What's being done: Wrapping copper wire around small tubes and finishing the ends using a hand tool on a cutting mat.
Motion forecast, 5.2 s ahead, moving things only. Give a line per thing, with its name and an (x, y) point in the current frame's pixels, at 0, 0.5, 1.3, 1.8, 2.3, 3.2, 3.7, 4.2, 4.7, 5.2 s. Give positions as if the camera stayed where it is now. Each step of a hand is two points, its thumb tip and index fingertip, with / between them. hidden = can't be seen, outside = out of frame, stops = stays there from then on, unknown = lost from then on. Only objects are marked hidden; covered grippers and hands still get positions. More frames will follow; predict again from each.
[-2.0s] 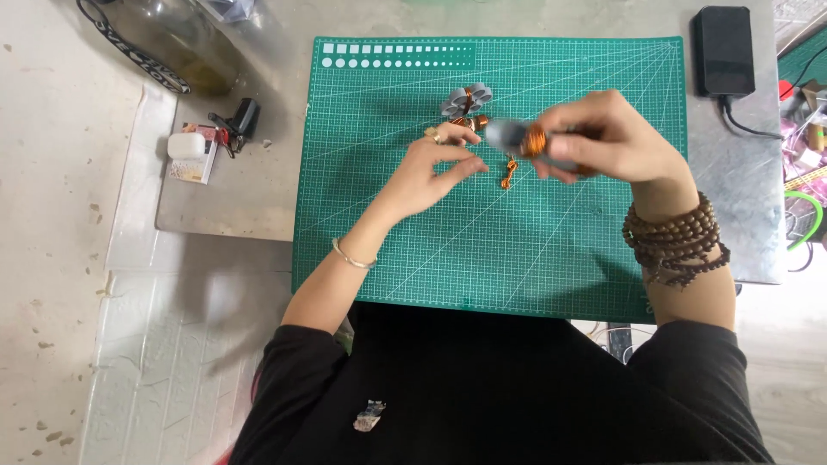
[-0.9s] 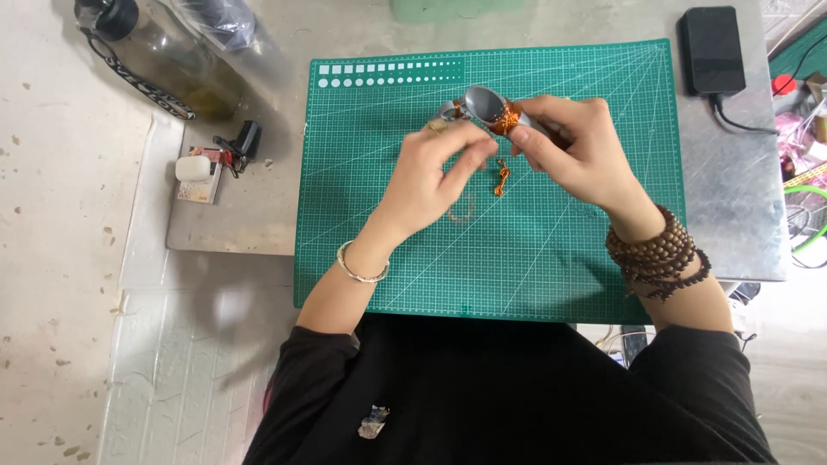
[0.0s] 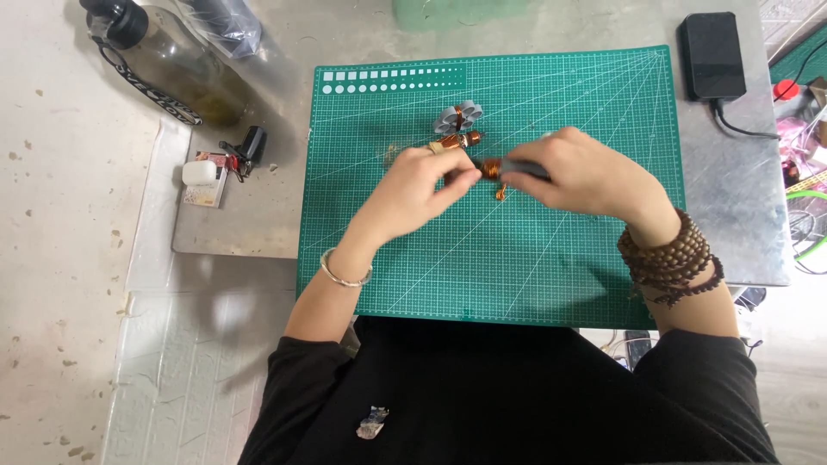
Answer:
gray tube with copper windings: (517, 169) (521, 204) (518, 187) (528, 117) (522, 136) (522, 203) (519, 142) (523, 146) (518, 192) (527, 223)
thin copper wire strand: (394, 154) hidden hidden (482, 187) (482, 182) (482, 172) hidden hidden hidden (485, 176)
left hand: (475, 175)/(474, 188) (478, 177)/(483, 185) (471, 186)/(469, 182) (483, 194)/(476, 198) (477, 190)/(475, 193) (475, 177)/(482, 177) (478, 186)/(478, 189) (480, 188)/(476, 190) (471, 175)/(472, 180) (476, 175)/(483, 174)
right hand: (511, 178)/(509, 178) (509, 214)/(499, 225) (508, 199)/(508, 197) (525, 127)/(525, 117) (513, 148)/(519, 141) (518, 222)/(504, 216) (512, 156)/(509, 141) (514, 156)/(535, 159) (510, 203)/(520, 204) (524, 241)/(515, 243)

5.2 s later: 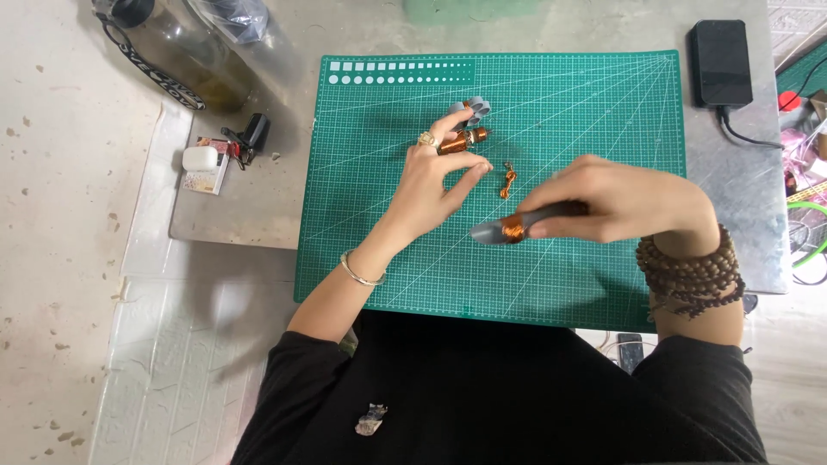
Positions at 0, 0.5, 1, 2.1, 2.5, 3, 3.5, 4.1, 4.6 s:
gray tube with copper windings: (536, 220) (545, 136) (525, 197) (577, 102) (563, 118) (542, 122) (545, 144) (513, 166) (515, 212)
thin copper wire strand: (494, 172) hidden hidden (496, 180) (463, 180) (441, 173) (505, 152) (494, 159) (486, 165)
left hand: (484, 170)/(492, 170) (487, 192)/(490, 192) (472, 180)/(483, 176) (473, 245)/(468, 250) (452, 217)/(459, 211) (455, 143)/(463, 98) (503, 155)/(504, 164) (479, 171)/(479, 181) (478, 157)/(472, 162)
right hand: (532, 238)/(522, 240) (540, 149)/(533, 153) (516, 211)/(521, 208) (594, 101)/(588, 32) (573, 119)/(566, 71) (544, 123)/(540, 84) (554, 148)/(538, 105) (510, 183)/(514, 155) (515, 227)/(511, 216)

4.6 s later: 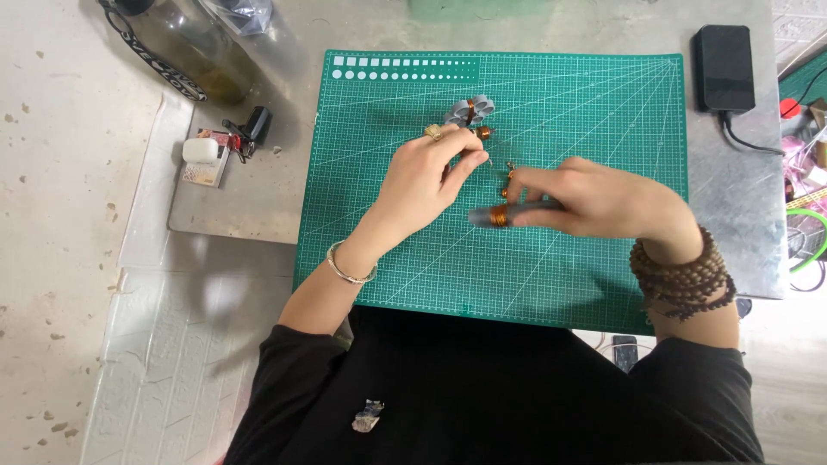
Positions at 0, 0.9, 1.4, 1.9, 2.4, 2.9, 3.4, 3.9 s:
gray tube with copper windings: (519, 211) (525, 133) (526, 182) (538, 137) (546, 139) (532, 143) (539, 160) (532, 159)
thin copper wire strand: (491, 163) (499, 174) (491, 159) (490, 173) (496, 195) (483, 110) hidden hidden
left hand: (483, 155)/(477, 160) (494, 182)/(497, 184) (474, 160)/(491, 160) (478, 176)/(488, 182) (482, 204)/(486, 206) (457, 97)/(462, 89) (504, 135)/(532, 117) (515, 148)/(528, 127)
right hand: (519, 225)/(514, 214) (527, 147)/(526, 127) (530, 184)/(516, 178) (551, 133)/(523, 108) (556, 130)/(513, 129) (534, 142)/(528, 156) (551, 143)/(520, 174) (536, 139)/(508, 166)

